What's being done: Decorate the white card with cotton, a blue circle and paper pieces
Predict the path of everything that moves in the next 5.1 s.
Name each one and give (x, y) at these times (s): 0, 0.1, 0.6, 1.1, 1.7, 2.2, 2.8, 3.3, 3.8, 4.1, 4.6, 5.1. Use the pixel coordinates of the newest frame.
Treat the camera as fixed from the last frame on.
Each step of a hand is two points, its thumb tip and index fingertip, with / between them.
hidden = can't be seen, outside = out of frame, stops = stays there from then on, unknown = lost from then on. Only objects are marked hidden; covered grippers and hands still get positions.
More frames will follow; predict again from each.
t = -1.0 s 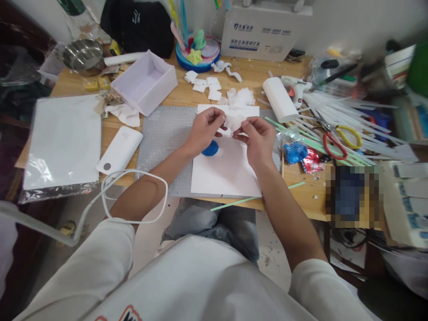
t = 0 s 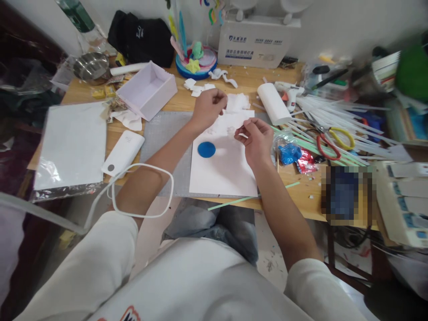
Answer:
thin white tissue layer: (231, 102) (238, 96) (239, 101) (239, 101) (239, 101) (239, 101) (239, 101) hidden hidden hidden hidden hidden
left hand: (229, 98)/(226, 104) (234, 94)/(232, 98) (231, 92)/(234, 88) (236, 126)/(239, 127) (232, 132)/(236, 132) (231, 133)/(235, 133) (231, 125)/(232, 131) (235, 96)/(232, 100) (237, 96)/(237, 91) (233, 128)/(237, 130) (230, 130)/(234, 130) (230, 130)/(233, 132)
right hand: (243, 117)/(247, 125) (243, 117)/(246, 125) (245, 116)/(247, 124) (237, 121)/(238, 125) (234, 125)/(234, 129) (233, 126)/(234, 130) (233, 126)/(236, 130) (242, 120)/(245, 126) (240, 122)/(242, 126) (234, 125)/(235, 129) (231, 126)/(231, 130) (230, 126)/(231, 131)

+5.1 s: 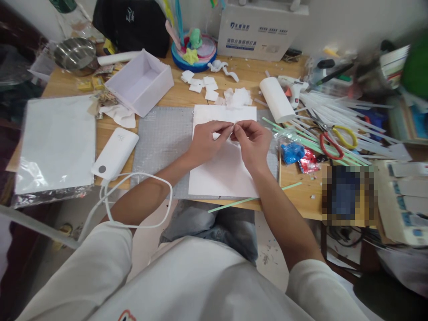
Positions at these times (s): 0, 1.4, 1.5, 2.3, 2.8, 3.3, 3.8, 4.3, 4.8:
left hand: (232, 128)/(236, 130) (225, 124)/(227, 122) (227, 124)/(229, 128) (233, 127)/(228, 127) (232, 127)/(231, 129) (231, 124)/(226, 128) (237, 93)/(239, 88) (209, 82)/(212, 80) (215, 95)/(209, 93)
right hand: (233, 124)/(233, 129) (241, 124)/(244, 130) (240, 124)/(243, 130) (232, 128)/(232, 128) (236, 126)/(234, 127) (236, 126)/(240, 131) (243, 119)/(245, 126) (239, 121)/(241, 128) (236, 123)/(239, 130)

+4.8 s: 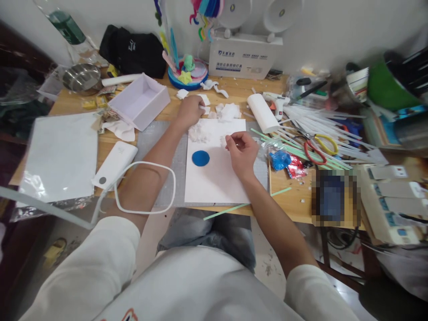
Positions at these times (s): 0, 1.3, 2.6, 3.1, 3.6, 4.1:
layered white tissue square: (204, 109) (179, 115) (217, 139) (221, 137) stops
left hand: (208, 109)/(203, 108) (183, 115)/(178, 105) (220, 133)/(223, 127) (222, 137)/(226, 128) (219, 144)/(228, 129) (221, 137)/(226, 131)
right hand: (226, 136)/(229, 141) (205, 109)/(203, 111) (222, 138)/(219, 137) stops

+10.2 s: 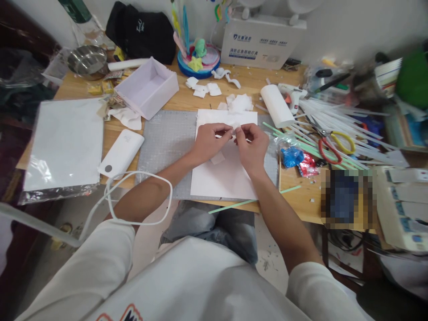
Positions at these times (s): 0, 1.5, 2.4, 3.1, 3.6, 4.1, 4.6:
layered white tissue square: (234, 133) (228, 121) (223, 119) (230, 124) stops
thin white tissue layer: hidden (237, 127) (239, 106) (241, 102) stops
left hand: (233, 131)/(236, 134) (226, 112)/(224, 123) (225, 114)/(223, 120) (231, 124)/(231, 124) stops
right hand: (236, 127)/(237, 133) (240, 123)/(239, 132) (247, 104)/(246, 104) (232, 124)/(232, 124) (232, 126)/(231, 126) (233, 125)/(233, 127) (233, 121)/(234, 125)

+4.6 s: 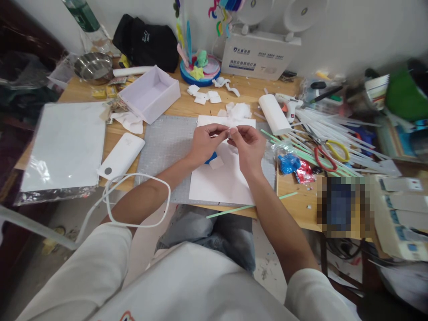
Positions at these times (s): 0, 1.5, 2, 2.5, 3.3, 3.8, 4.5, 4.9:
layered white tissue square: (229, 132) (230, 127) (231, 126) (230, 132) (232, 137) (230, 135) (228, 130) (222, 127)
thin white tissue layer: hidden hidden hidden hidden hidden hidden (235, 134) (233, 111)
left hand: (232, 131)/(230, 132) (230, 126)/(226, 130) (229, 124)/(226, 129) (231, 129)/(227, 136) (236, 133)/(229, 141) (232, 128)/(229, 136) (229, 122)/(225, 132) (226, 120)/(223, 130)
right hand: (232, 128)/(234, 131) (236, 127)/(236, 132) (231, 131)/(231, 133) (233, 130)/(233, 135) (236, 129)/(234, 133) (233, 131)/(232, 135) (240, 127)/(238, 130) (239, 101)/(242, 105)

